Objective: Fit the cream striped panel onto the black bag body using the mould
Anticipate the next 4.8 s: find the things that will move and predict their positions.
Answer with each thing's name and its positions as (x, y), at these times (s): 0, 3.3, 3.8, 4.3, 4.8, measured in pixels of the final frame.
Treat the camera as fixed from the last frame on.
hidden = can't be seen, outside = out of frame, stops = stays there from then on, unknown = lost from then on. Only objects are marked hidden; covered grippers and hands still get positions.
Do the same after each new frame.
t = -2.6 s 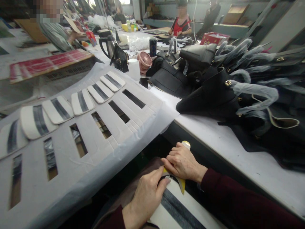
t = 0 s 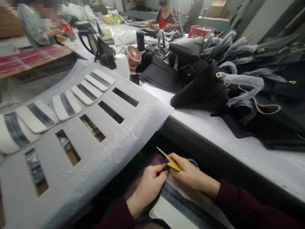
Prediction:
yellow scraper tool with white handle: (173, 165) hidden hidden (157, 228) (157, 228)
black bag body with cream striped panel: (191, 210) hidden hidden outside outside

